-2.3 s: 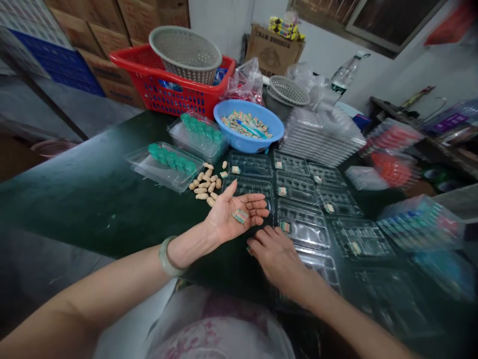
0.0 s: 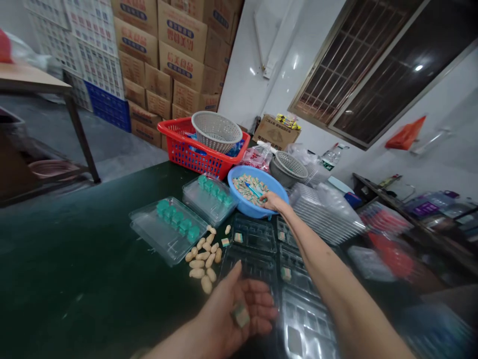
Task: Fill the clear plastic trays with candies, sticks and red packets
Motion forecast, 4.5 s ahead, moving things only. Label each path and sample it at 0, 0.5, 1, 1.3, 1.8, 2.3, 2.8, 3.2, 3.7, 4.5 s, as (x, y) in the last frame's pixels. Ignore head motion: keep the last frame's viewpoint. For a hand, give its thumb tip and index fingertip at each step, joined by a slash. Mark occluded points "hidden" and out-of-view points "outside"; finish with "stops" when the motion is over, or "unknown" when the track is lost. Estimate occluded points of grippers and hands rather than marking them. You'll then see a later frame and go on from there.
small striped square candy: (241, 316) (240, 315) (240, 303) (243, 308) (242, 306) (244, 311) (246, 319) (247, 325) (256, 316) (249, 330)
small thin candy piece: hidden hidden (269, 216) (253, 297) (254, 307) (254, 318) hidden hidden hidden hidden
left hand: (241, 262)/(265, 288) (242, 261)/(264, 286) (240, 259)/(260, 279) (239, 262)/(260, 280) (239, 261)/(261, 280) (243, 262)/(268, 287) (250, 265)/(269, 297) (249, 263)/(270, 286) (255, 269)/(275, 295) (251, 341)/(250, 345)
right hand: (258, 199)/(261, 200) (258, 197)/(262, 203) (271, 220)/(270, 224) (261, 311)/(255, 308) (259, 319)/(246, 303) (263, 324)/(254, 322) (256, 322)/(258, 329) (256, 325)/(244, 313) (259, 323)/(259, 317) (260, 336)/(255, 332)

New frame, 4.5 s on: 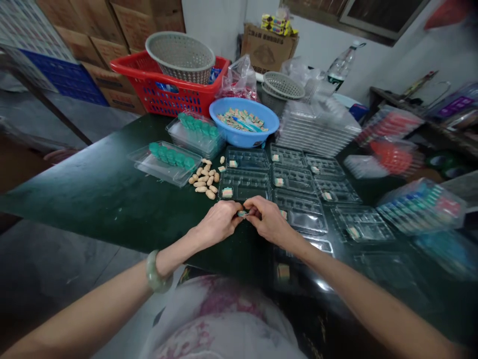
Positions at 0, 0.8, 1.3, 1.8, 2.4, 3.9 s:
small striped square candy: (242, 212) (252, 206) (316, 235) (423, 291) (409, 294) (408, 284)
left hand: (244, 218)/(244, 220) (255, 213)/(251, 214) (319, 245)/(308, 238) (433, 290)/(418, 278) (417, 291)/(406, 288) (405, 287)/(399, 294)
right hand: (251, 215)/(245, 212) (254, 212)/(254, 209) (327, 242)/(323, 237) (439, 295)/(425, 288) (420, 313)/(412, 297) (416, 310)/(410, 290)

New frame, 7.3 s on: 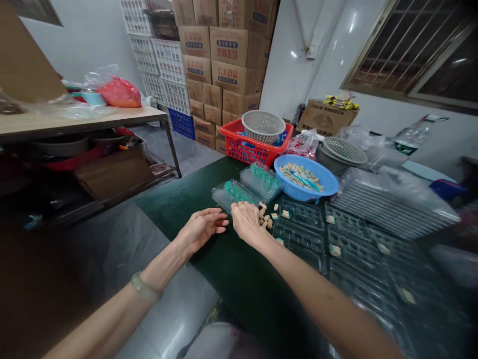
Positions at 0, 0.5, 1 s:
clear tray with green pieces: (232, 195) (223, 200) (240, 217)
left hand: (223, 215)/(222, 211) (220, 208)/(225, 193) (227, 206)/(251, 201)
right hand: (237, 212)/(235, 213) (230, 232)/(229, 238) (278, 271)/(279, 252)

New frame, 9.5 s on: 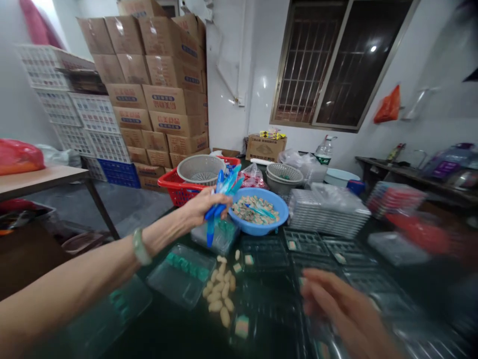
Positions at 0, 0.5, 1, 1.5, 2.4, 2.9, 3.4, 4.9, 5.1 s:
bunch of blue sticks: (223, 197) (253, 313) (260, 308) (227, 280) (241, 300) (239, 319) (237, 306) (242, 320) (244, 321)
blue and teal stick: hidden (264, 306) (279, 311) (270, 241) stops
blue and teal stick: hidden hidden hidden hidden (257, 260) (279, 257) (318, 232) (304, 233) (304, 233)
blue and teal stick: hidden hidden hidden hidden hidden (242, 305) (239, 298) (302, 277) (331, 247)
left hand: (232, 200)/(228, 203) (270, 333)/(263, 315) (279, 314)/(271, 301) (242, 272)/(239, 265) (258, 310)/(255, 291) (255, 302)/(258, 295) (249, 287)/(257, 276) (257, 281)/(261, 292) (258, 284)/(263, 293)
right hand: (306, 281)/(297, 273) (269, 317)/(266, 323) (282, 305)/(287, 322) (279, 246)/(279, 245) (259, 259)/(259, 268) (287, 252)/(284, 253) (328, 235)/(330, 234) (317, 263)/(319, 274) (331, 247)/(330, 245)

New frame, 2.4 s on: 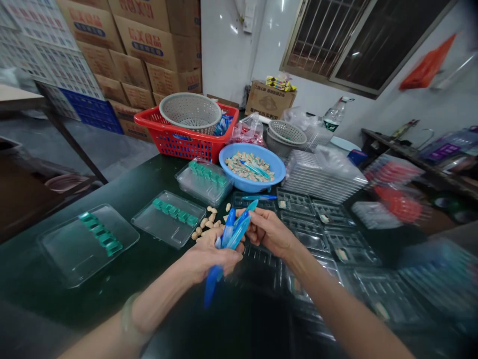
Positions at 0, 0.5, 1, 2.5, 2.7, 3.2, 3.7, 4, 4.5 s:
clear compartment tray with candy: (258, 261) (258, 261) (258, 261) (258, 261) (258, 261) (258, 261) (258, 261) (248, 281) (243, 290)
bunch of blue sticks: (226, 247) (223, 263) (221, 252) (225, 262) (227, 263) (226, 261) (225, 254) (215, 233) (203, 222)
blue and teal stick: (246, 213) (268, 213) (308, 195) (295, 195) stops
blue and teal stick: hidden (227, 252) (224, 245) (290, 232) (322, 208) (312, 215) (303, 221) stops
blue and teal stick: hidden hidden hidden (218, 295) (218, 296) (218, 290) (223, 277) (218, 255) (271, 248)
left hand: (242, 256)/(241, 241) (240, 250)/(244, 244) (235, 237)/(244, 228) (243, 232)/(246, 241) (244, 234)/(248, 242) (241, 231)/(248, 236) (234, 224)/(240, 226) (223, 216)/(225, 220) (208, 207)/(213, 211)
right hand: (249, 213)/(247, 221) (278, 209)/(274, 210) (318, 198)/(320, 198) (307, 221)/(306, 230) (321, 208)/(320, 207) (297, 211)/(294, 212) (260, 233)/(259, 238) (218, 275)/(224, 275) (281, 272)/(279, 270)

